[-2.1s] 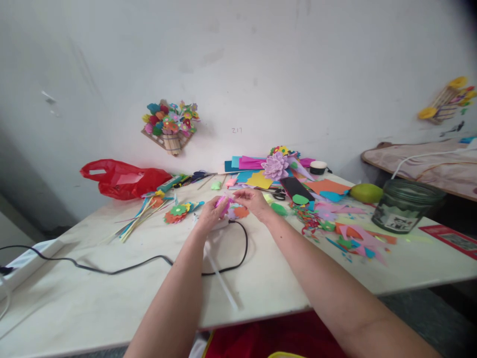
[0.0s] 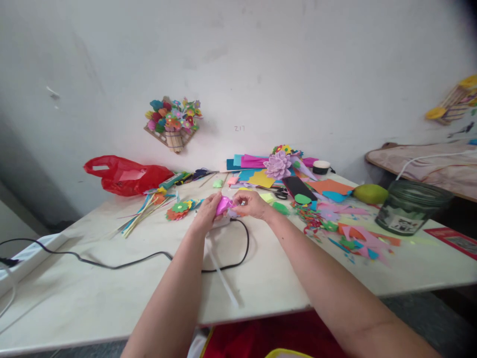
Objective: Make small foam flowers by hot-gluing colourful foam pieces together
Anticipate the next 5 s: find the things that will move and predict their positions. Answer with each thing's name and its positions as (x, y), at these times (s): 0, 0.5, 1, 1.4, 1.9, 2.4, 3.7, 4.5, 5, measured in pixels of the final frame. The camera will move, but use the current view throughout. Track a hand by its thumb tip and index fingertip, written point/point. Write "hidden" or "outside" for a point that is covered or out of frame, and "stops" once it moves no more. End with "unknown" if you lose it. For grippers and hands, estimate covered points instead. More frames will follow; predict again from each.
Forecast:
right hand: (232, 208)/(234, 206) (233, 213)/(238, 212) (232, 214)/(236, 211) (235, 213)/(236, 205) (238, 200)/(242, 200) (240, 196)/(242, 191) (241, 194)/(245, 198) (239, 199)/(239, 203) (239, 198)/(239, 202)

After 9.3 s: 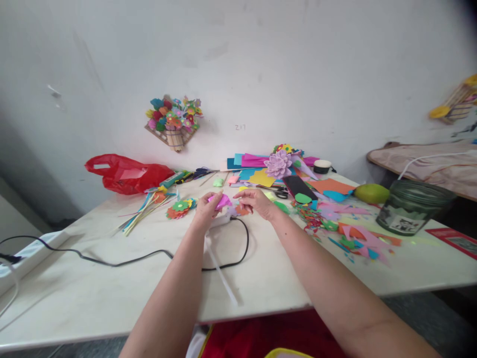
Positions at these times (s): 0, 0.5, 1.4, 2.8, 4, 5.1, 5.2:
magenta foam piece: (224, 201) (224, 201) (223, 201) (223, 202) (224, 202) (229, 197) (232, 195)
left hand: (222, 193)/(221, 200) (224, 194)/(223, 201) (226, 195)/(225, 201) (228, 196)/(224, 203) (228, 195)/(225, 202) (232, 195)/(230, 197) (237, 197)/(233, 195)
right hand: (241, 202)/(234, 199) (241, 204)/(234, 201) (238, 209)/(233, 207) (234, 203)/(233, 201) (244, 196)/(241, 194) (253, 186)/(255, 186) (256, 185)/(258, 184)

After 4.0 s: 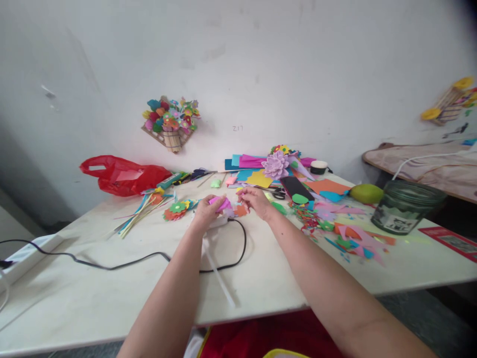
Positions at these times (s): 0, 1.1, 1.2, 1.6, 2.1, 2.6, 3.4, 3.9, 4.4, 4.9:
magenta foam piece: (221, 203) (226, 198) (229, 196) (254, 199) (263, 200) stops
left hand: (226, 196)/(222, 203) (229, 197)/(228, 198) (234, 198)/(231, 196) (253, 203)/(249, 199) (257, 193)/(255, 190) (244, 193)/(245, 190) (235, 190)/(240, 188) (234, 190)/(238, 186) (232, 189)/(233, 188) (238, 197)/(232, 189)
right hand: (242, 197)/(238, 195) (251, 187)/(253, 187) (253, 186)/(255, 185) (267, 179)/(268, 182) (262, 179)/(262, 184) (245, 190)/(241, 189) (237, 196)/(231, 192) (235, 196)/(229, 191) (239, 194)/(234, 191) (240, 190)/(237, 192)

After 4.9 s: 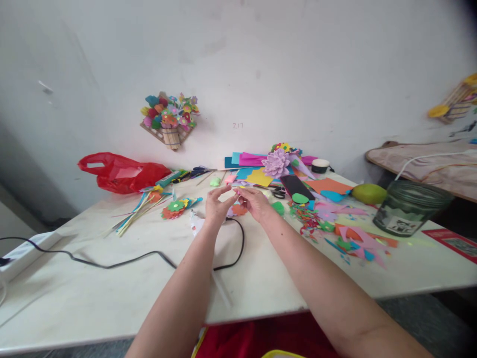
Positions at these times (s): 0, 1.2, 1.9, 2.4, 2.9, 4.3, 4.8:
left hand: (237, 196)/(231, 188) (221, 193)/(221, 191) (221, 194)/(221, 192) (222, 194)/(222, 192) (232, 195)/(233, 198) (233, 194)/(236, 200) (231, 190)/(235, 197)

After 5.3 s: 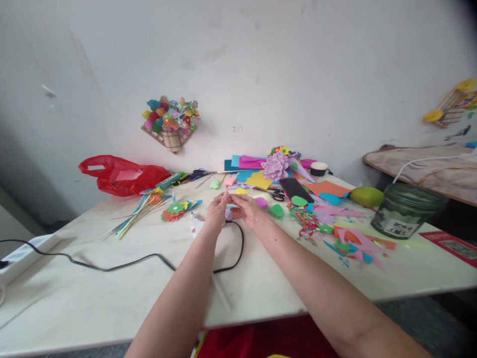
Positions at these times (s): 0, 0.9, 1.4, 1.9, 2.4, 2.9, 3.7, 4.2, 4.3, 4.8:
left hand: (227, 192)/(233, 201) (214, 190)/(221, 200) (230, 196)/(229, 205) (241, 206)/(238, 214) (236, 202)/(233, 211) (237, 204)/(234, 211) (221, 194)/(224, 202) stops
right hand: (232, 196)/(230, 197) (245, 191)/(246, 196) (244, 199)/(245, 206) unknown

